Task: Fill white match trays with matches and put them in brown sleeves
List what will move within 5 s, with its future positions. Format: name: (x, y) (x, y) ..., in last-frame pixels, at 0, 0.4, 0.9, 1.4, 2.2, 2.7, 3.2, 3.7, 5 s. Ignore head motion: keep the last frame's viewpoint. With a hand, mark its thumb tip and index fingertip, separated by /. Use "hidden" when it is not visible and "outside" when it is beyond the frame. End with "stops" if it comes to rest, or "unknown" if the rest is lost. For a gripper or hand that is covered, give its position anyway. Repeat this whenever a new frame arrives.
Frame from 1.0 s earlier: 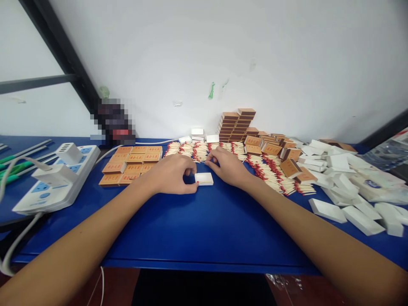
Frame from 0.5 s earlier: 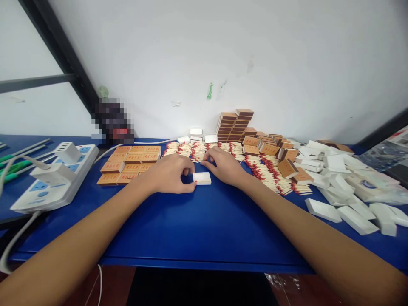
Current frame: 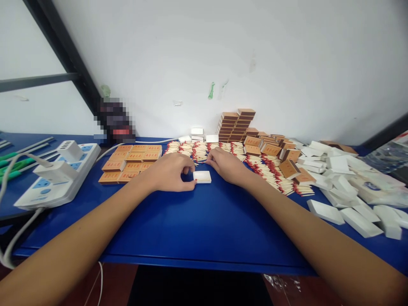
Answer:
white match tray: (202, 177) (202, 176) (202, 175) (200, 174) (192, 175) (196, 173) (198, 173) stops
red-tipped matchstick: hidden (205, 162) (203, 162) (204, 161) (191, 165) hidden hidden hidden hidden
left hand: (193, 181)/(190, 178) (193, 181)/(191, 177) (193, 181)/(189, 177) (192, 180)/(190, 176) (182, 179)/(182, 175) (187, 179)/(186, 173) (189, 179)/(188, 173) (192, 177)/(193, 169) (191, 178)/(190, 173)
right hand: (208, 160)/(209, 162) (211, 161)/(211, 164) (207, 162)/(208, 163) (209, 161)/(210, 163) (197, 165)/(198, 165) (213, 161)/(212, 164) stops

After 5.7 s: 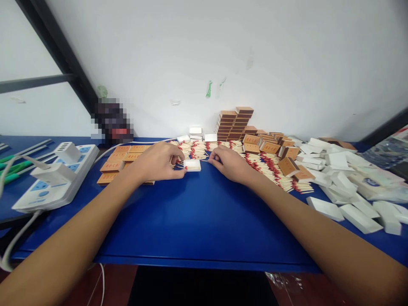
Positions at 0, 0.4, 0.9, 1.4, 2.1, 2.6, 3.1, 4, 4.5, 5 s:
white match tray: (192, 166) (193, 168) (196, 171) (195, 169) (184, 151) (184, 152) (194, 166) (194, 171) stops
red-tipped matchstick: hidden hidden hidden hidden (183, 168) (185, 168) (197, 162) hidden hidden hidden
left hand: (183, 170)/(182, 165) (184, 172)/(183, 167) (185, 175)/(186, 169) (186, 174)/(186, 168) (174, 158)/(175, 151) (175, 158)/(175, 152) (185, 170)/(187, 164) (185, 174)/(185, 170) stops
right hand: (211, 160)/(212, 162) (206, 160)/(204, 161) (207, 160)/(207, 163) (201, 165)/(202, 167) (197, 164)/(197, 166) (190, 167)/(191, 169) (205, 161)/(207, 163) (203, 160)/(202, 163) (200, 161)/(196, 161) (200, 160)/(196, 161)

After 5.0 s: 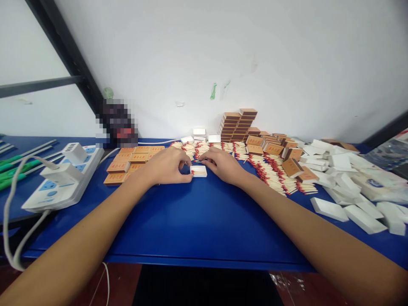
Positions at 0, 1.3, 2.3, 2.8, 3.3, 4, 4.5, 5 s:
right hand: (204, 161)/(200, 162) (211, 160)/(210, 163) (210, 162)/(209, 166) (209, 160)/(207, 162) (212, 158)/(211, 159) (212, 159)/(211, 162) (205, 167)/(205, 170) (208, 161)/(203, 162)

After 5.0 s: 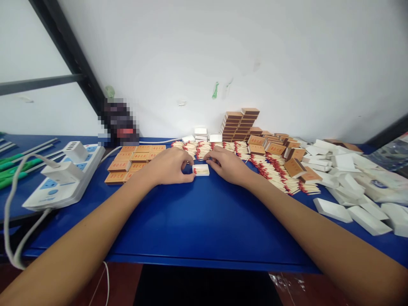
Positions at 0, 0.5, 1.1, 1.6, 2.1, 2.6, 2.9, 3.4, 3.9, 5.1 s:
right hand: (209, 160)/(204, 162) (208, 161)/(202, 160) (208, 162)/(207, 164) (203, 166)/(205, 168) (214, 155)/(216, 157) (214, 158)/(216, 165) (214, 160)/(208, 159) (213, 160)/(212, 163) stops

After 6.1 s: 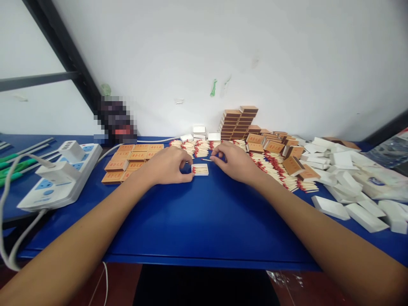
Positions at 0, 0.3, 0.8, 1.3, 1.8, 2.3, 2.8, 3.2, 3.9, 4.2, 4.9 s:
right hand: (212, 158)/(213, 159) (208, 158)/(207, 160) (207, 157)/(204, 158) (208, 156)/(209, 158) (207, 157)/(203, 157) (205, 159)/(203, 160) (205, 159)/(206, 161) (208, 156)/(204, 157) (206, 158)/(206, 160) (205, 163)/(205, 165) (207, 157)/(201, 154)

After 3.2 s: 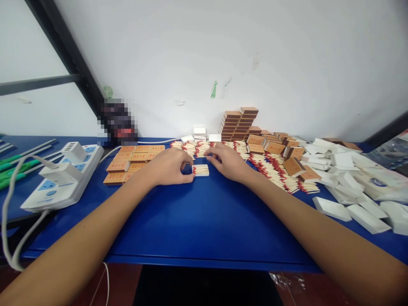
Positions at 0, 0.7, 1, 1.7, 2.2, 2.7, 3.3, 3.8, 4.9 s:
red-tipped matchstick: hidden hidden hidden hidden (197, 159) (198, 161) (199, 160) (205, 161) hidden
right hand: (209, 157)/(205, 158) (207, 159)/(207, 161) (206, 164)/(206, 167) (208, 158)/(202, 155) (200, 159)/(204, 158) (205, 156)/(206, 160) (200, 162)/(205, 164) (210, 161)/(212, 164) (212, 158)/(214, 160)

